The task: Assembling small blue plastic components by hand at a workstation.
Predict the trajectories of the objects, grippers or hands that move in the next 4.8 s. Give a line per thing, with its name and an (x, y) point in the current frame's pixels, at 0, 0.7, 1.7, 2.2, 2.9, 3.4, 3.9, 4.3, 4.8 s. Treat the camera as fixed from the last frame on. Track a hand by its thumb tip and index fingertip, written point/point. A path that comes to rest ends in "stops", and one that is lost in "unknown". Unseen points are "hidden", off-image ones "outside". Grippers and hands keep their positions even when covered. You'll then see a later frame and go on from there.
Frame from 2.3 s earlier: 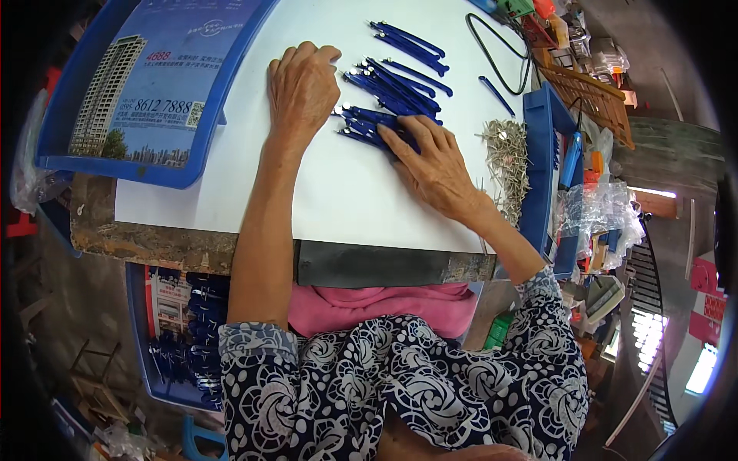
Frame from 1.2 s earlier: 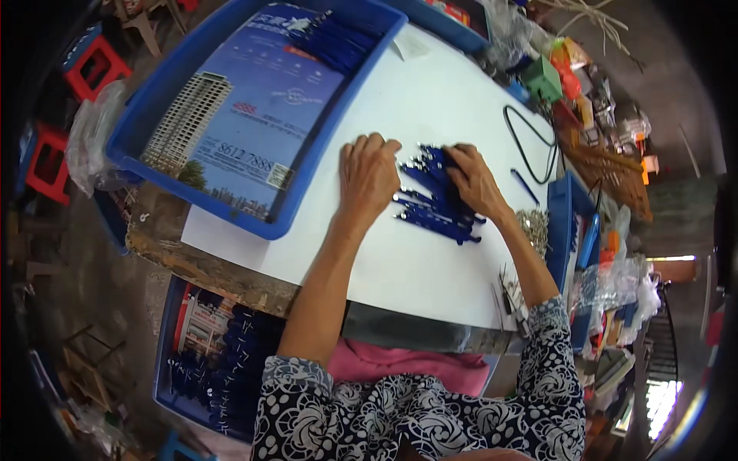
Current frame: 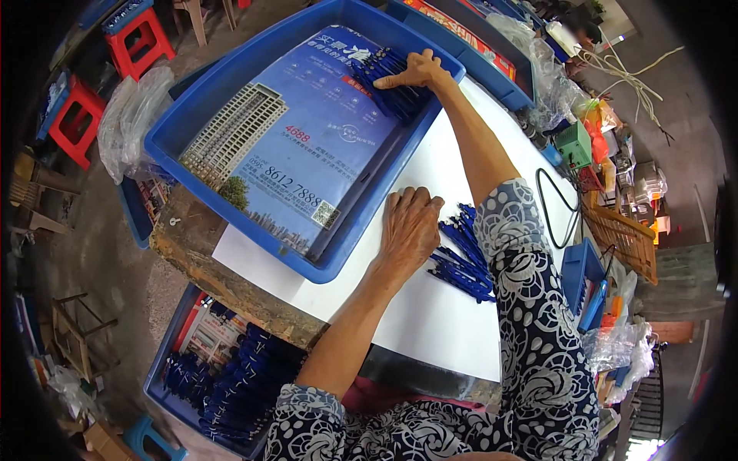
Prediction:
batch of blue plastic compass legs: (390, 85) (384, 87) (348, 117) (342, 115) (361, 116) stops
left hand: (429, 218)/(439, 205) (427, 215)/(439, 205) (428, 213)/(440, 202) (428, 211)/(437, 203) (429, 209)/(435, 203) (421, 202)/(425, 195) (414, 197)/(416, 192) (411, 203)/(412, 197) (409, 205)/(413, 199)
right hand: (376, 92)/(406, 64) (370, 98)/(399, 61) (330, 133)/(364, 85) (348, 108)/(373, 98) (437, 418)/(422, 404) (404, 450)/(391, 439) outside (418, 457)/(404, 453) (409, 457)/(394, 448)

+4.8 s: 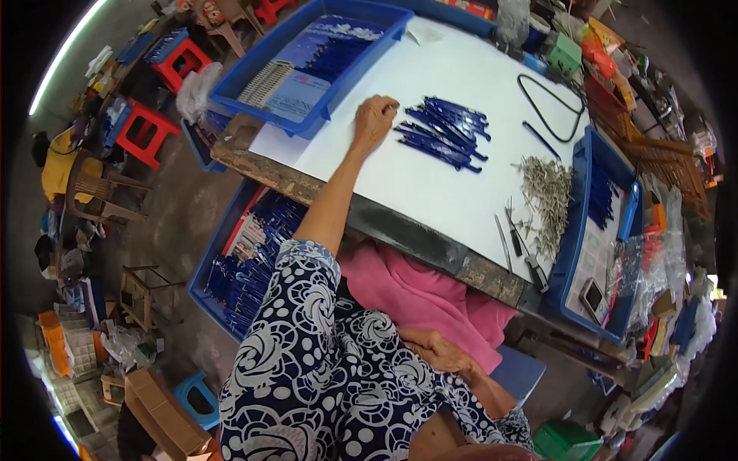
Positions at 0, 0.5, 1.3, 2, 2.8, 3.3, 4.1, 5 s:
left hand: (392, 112)/(396, 108) (394, 113)/(396, 108) (401, 113)/(407, 101) (406, 119)/(414, 108) (409, 123)/(417, 110) (407, 122)/(414, 108) (403, 115)/(406, 95) (416, 111)/(419, 96)
right hand: (400, 349)/(386, 336) (422, 366)/(409, 349) (489, 167)/(494, 154) (488, 156)/(488, 149) (493, 117)/(496, 112) (495, 126)/(499, 119) (496, 131)/(500, 126) (494, 127)/(497, 119)

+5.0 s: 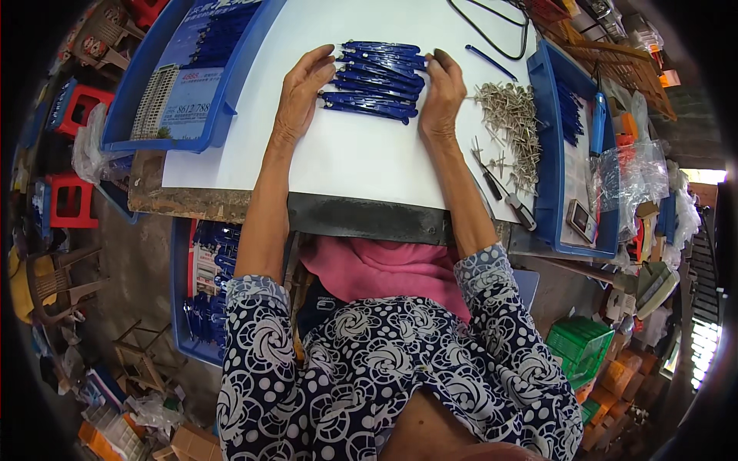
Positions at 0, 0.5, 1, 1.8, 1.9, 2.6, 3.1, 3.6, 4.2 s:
blue plastic compass leg with metal tip: hidden (359, 111) (380, 114) (376, 111) (380, 112) (410, 185) (429, 196) (433, 208) (435, 212)
metal threaded rod with thumbwheel: hidden hidden hidden hidden hidden (495, 147) (476, 187) (466, 200) (466, 208)
left hand: (333, 68)/(332, 49) (321, 77)/(325, 59) (375, 123)/(384, 110) (372, 108)/(385, 99) (377, 108)/(392, 97) (426, 169)/(431, 163) (438, 175)/(450, 180) (440, 189)/(455, 192) (450, 192)/(454, 197)
right hand: (434, 62)/(434, 50) (499, 218)/(483, 187) (422, 285)/(411, 273) (481, 239)/(472, 227) (503, 200)/(497, 189) (495, 154)/(491, 144) (489, 183)/(472, 182) (476, 208)/(462, 203) (477, 211)/(465, 212)

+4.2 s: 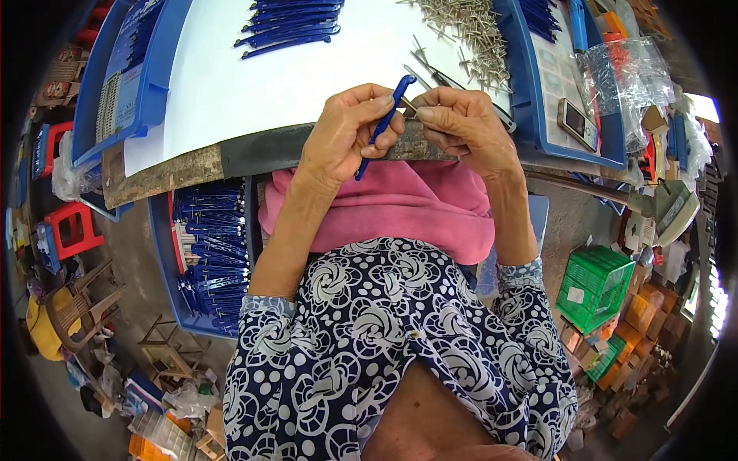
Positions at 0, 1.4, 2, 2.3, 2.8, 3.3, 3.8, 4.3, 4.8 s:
blue plastic compass leg with metal tip: (383, 124) (401, 111) (396, 112) (396, 117) (397, 118) (391, 118) (384, 116) (398, 108) (386, 105)
metal threaded rod with thumbwheel: (411, 108) (420, 120) (417, 119) (416, 128) (415, 129) (408, 127) (398, 127) hidden hidden
left hand: (387, 95)/(396, 101) (411, 121)/(416, 115) (404, 120)/(407, 119) (407, 125)/(410, 124) (409, 127)/(410, 125) (400, 128)/(404, 129) (393, 125)/(394, 127) (391, 121)/(388, 115) (378, 129)/(377, 121)
right hand: (422, 108)/(414, 115) (425, 125)/(419, 125) (427, 129)/(422, 108) (418, 142)/(416, 123) (418, 138)/(416, 117) (416, 137)/(412, 121) (401, 135)/(398, 122) (406, 124)/(401, 120) (384, 132)/(384, 128)

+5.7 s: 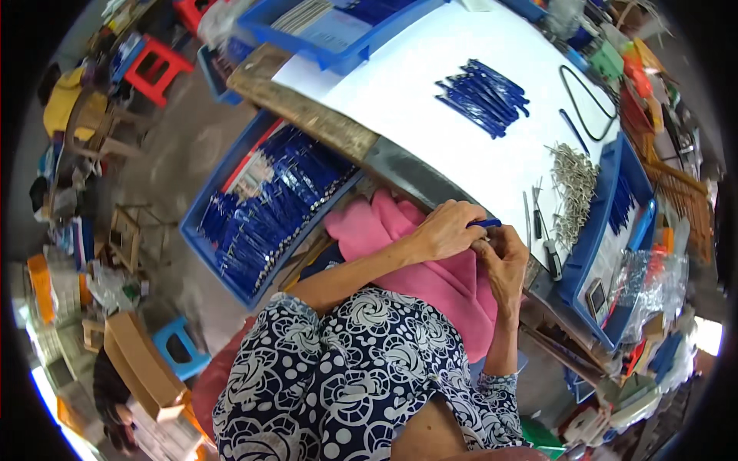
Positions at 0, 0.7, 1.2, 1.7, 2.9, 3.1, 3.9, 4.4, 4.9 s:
blue plastic compass leg with metal tip: (483, 224) (484, 224) (484, 221) (482, 215) (488, 217) (519, 198) (538, 207) (515, 215) (504, 217)
metal threaded rod with thumbwheel: hidden hidden hidden (485, 230) (510, 213) (486, 233) (500, 240) (515, 224) (504, 225)
left hand: (480, 233)/(475, 230) (485, 232)/(483, 225) (481, 229)/(479, 229) (480, 224)/(480, 221) (498, 200)/(508, 194) (519, 178)/(529, 175) (532, 179)/(540, 152) (508, 232)/(508, 220) (500, 233)/(496, 226)
right hand: (479, 241)/(484, 237) (483, 245)/(484, 238) (483, 238)/(482, 233) (479, 234)/(479, 226) (514, 221)/(513, 212) (495, 243)/(496, 229) (502, 248)/(511, 233) (515, 229)/(520, 216) (504, 230)/(506, 217)

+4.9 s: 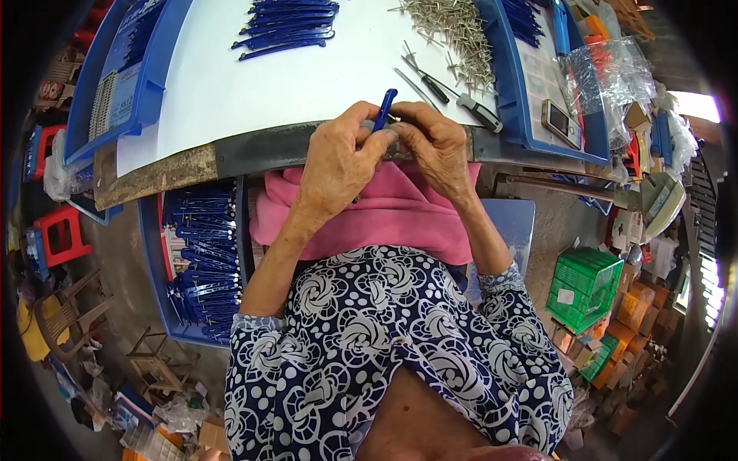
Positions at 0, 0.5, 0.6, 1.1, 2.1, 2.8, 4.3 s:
blue plastic compass leg with metal tip: (383, 114) (375, 118) (374, 118) (341, 131) (353, 131) (359, 149) (342, 154)
metal threaded rod with thumbwheel: (392, 120) (386, 127) (390, 130) (363, 120) (375, 142) (372, 115) (357, 121)
blue plastic compass leg: hidden hidden hidden hidden (509, 31) (438, 112) (386, 140)
left hand: (389, 135)/(383, 128) (381, 128)/(375, 134) (379, 129)/(375, 137) (348, 121)/(351, 133) (366, 139)/(367, 131) (369, 117)/(378, 106) (359, 122)/(370, 117)
right hand: (396, 125)/(388, 111) (395, 134)/(389, 118) (402, 141)/(396, 120) (524, 32)/(521, 32) (524, 42)/(528, 35) (445, 88)/(421, 77) (390, 119)/(366, 111)

